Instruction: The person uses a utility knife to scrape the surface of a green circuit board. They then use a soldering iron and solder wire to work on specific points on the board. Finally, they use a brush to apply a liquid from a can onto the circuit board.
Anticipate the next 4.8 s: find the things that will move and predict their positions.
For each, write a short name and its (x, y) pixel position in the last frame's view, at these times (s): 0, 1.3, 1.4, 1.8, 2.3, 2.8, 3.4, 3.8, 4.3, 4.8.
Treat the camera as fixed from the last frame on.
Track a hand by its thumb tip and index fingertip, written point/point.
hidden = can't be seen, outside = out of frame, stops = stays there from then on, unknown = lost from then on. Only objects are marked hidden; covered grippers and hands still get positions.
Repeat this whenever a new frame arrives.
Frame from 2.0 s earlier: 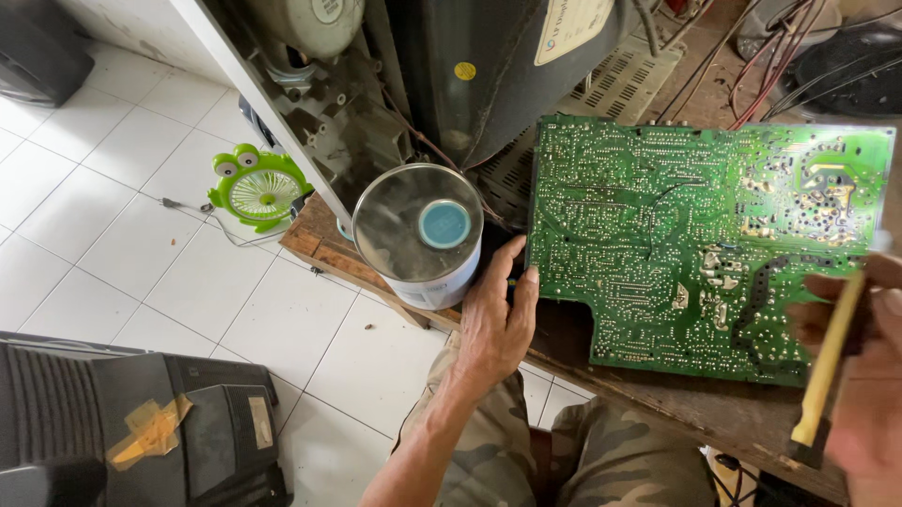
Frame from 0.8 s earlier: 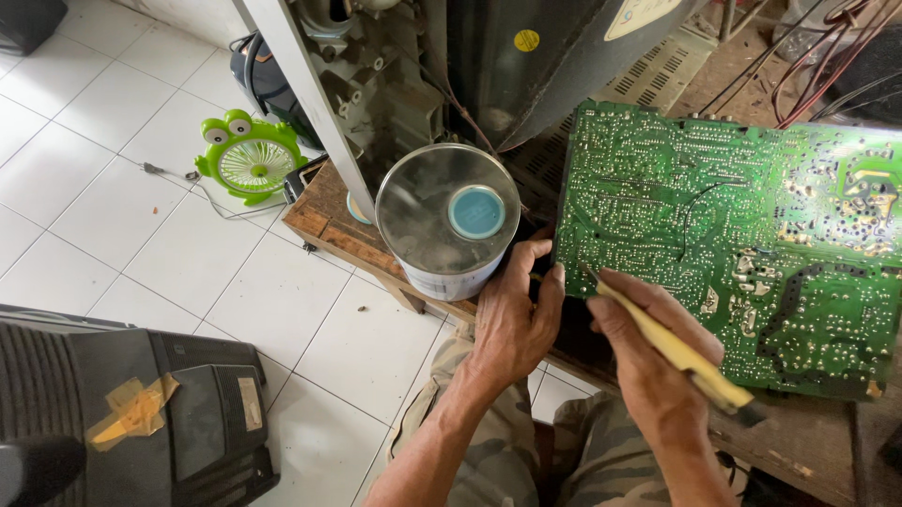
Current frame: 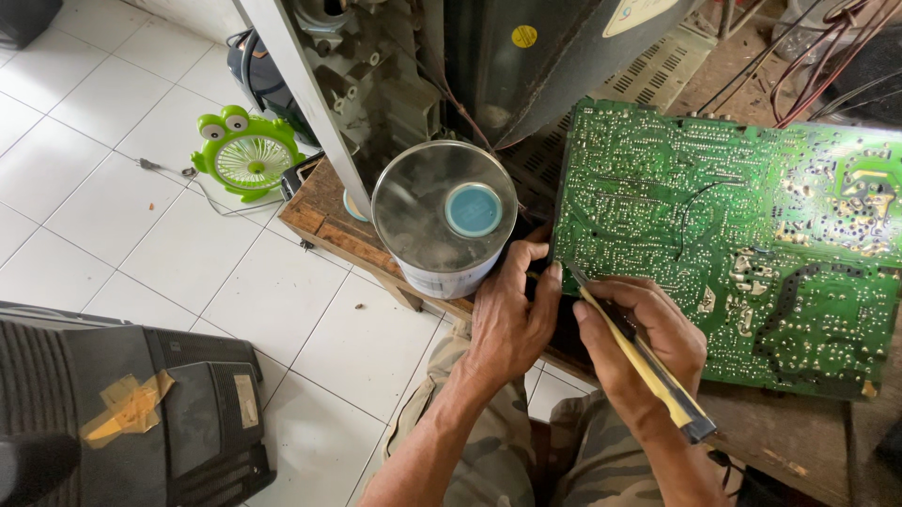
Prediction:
yellow utility knife: (641, 359) (655, 473) outside (746, 492) outside (680, 410) (639, 358) (643, 355) stops
right hand: (582, 309)/(591, 297) (623, 454)/(649, 429) (592, 471)/(597, 462) (724, 457)/(697, 437) (684, 469)/(667, 458) (609, 358)/(621, 332) (584, 307)/(588, 294) stops

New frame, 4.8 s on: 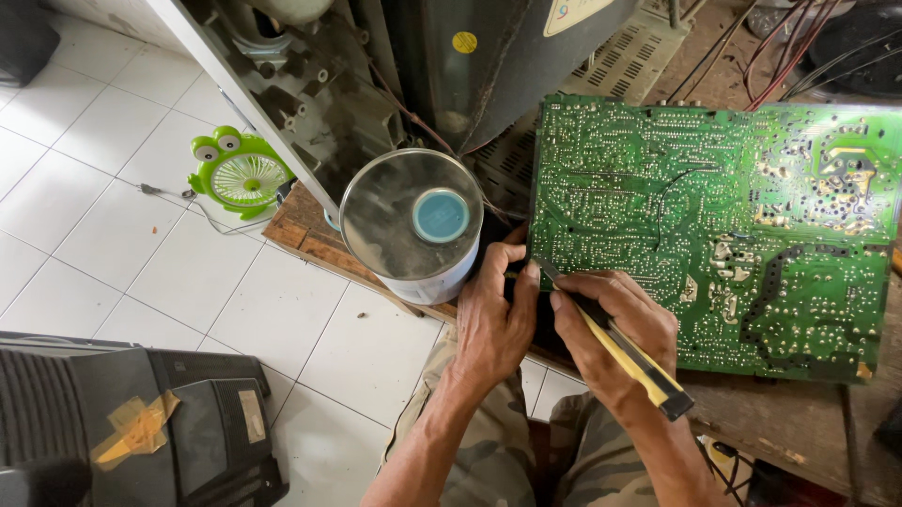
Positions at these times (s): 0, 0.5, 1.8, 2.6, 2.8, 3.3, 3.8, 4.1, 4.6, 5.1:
yellow utility knife: (623, 348) (618, 350) (654, 306) (667, 304) (668, 301) (645, 214) (639, 197) (631, 198) (635, 202) (634, 206)
right hand: (561, 302)/(561, 290) (561, 301)/(560, 294) (576, 273)/(572, 267) (602, 274)/(589, 258) (598, 278)/(591, 258) (572, 269)/(573, 252) (568, 256)/(570, 236) (565, 256)/(565, 238) stops

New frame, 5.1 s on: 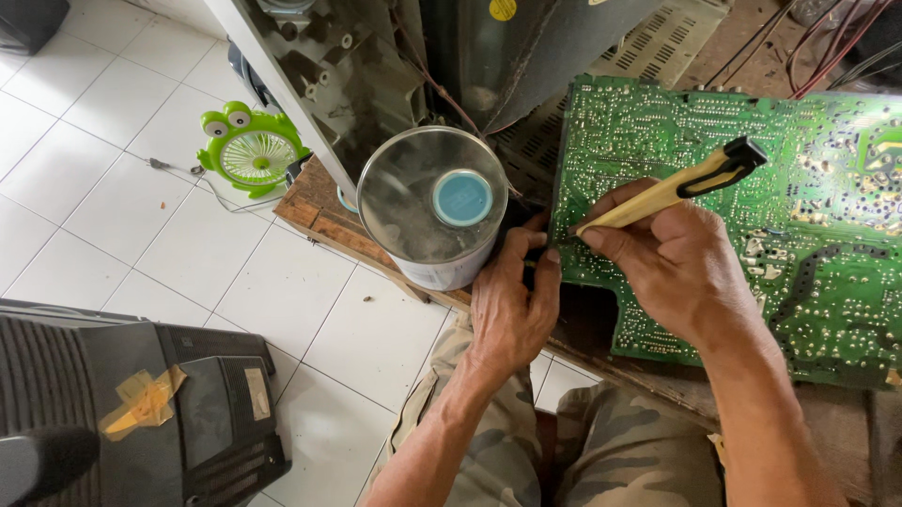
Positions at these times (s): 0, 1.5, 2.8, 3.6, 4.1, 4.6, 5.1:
yellow utility knife: (665, 192) (636, 338) (683, 325) (636, 334) (666, 305) (657, 319) (680, 324)
right hand: (585, 246)/(587, 230) (580, 300)/(580, 289) (616, 293)/(624, 270) (585, 299)/(581, 281) (599, 285)/(599, 266) (592, 295)/(595, 278) (614, 287)/(627, 267)

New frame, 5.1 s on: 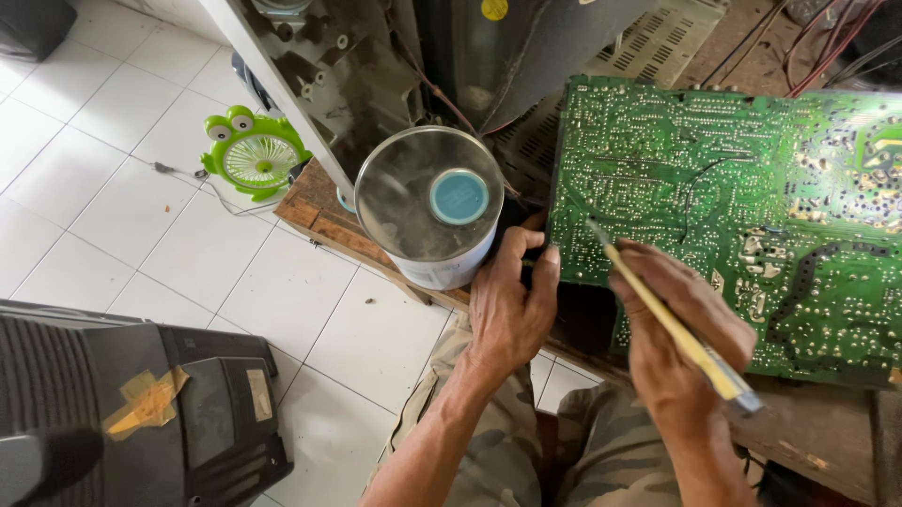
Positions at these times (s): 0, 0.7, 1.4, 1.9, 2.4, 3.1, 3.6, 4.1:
yellow utility knife: (676, 324) (725, 338) (763, 430) (699, 463) (670, 477) (671, 478) (679, 485) hidden
blue and yellow solder wire spool: hidden hidden hidden hidden (527, 277) (527, 277) (527, 277) (538, 309)
left hand: (550, 260)/(545, 253) (546, 250)/(543, 255) (559, 257)/(541, 216) (581, 279)/(568, 222) (581, 359)/(561, 292) (518, 441)/(495, 387) (546, 361)/(536, 306) (546, 328)/(536, 281)
right hand: (611, 287)/(623, 268) (641, 305)/(647, 283) (676, 392)/(667, 370) unknown

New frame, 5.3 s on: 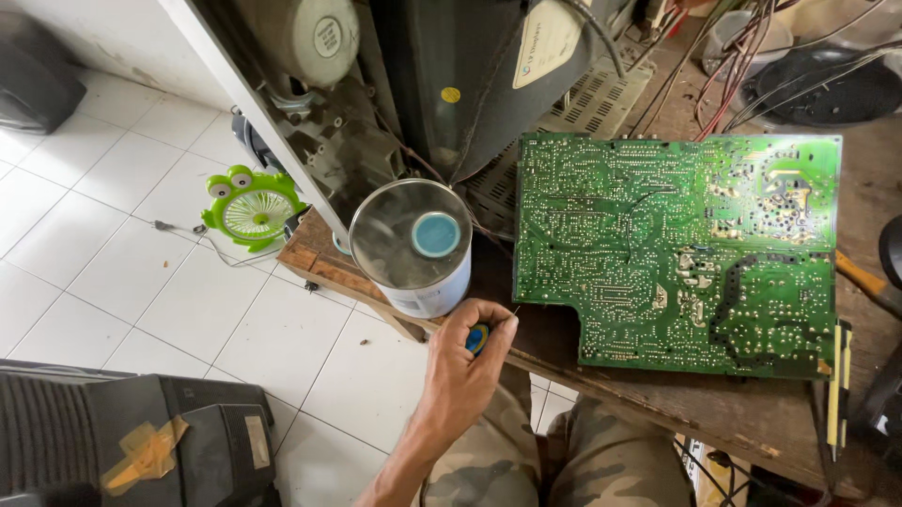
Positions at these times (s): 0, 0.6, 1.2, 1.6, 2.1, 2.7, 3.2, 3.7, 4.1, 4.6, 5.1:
blue and yellow solder wire spool: (475, 338) (483, 346) (584, 429) (558, 415) (535, 386) (497, 316) (500, 311) stops
orange soldering iron: hidden hidden (726, 417) (645, 390) (657, 372) (673, 352) (662, 352) (659, 350) (660, 348) (658, 350) (668, 348)
left hand: (511, 330)/(512, 337) (518, 338)/(513, 351) (627, 432)/(623, 434) (596, 423)/(595, 420) (582, 379)/(581, 386) (524, 301)/(521, 312) (522, 297)/(520, 305) stops

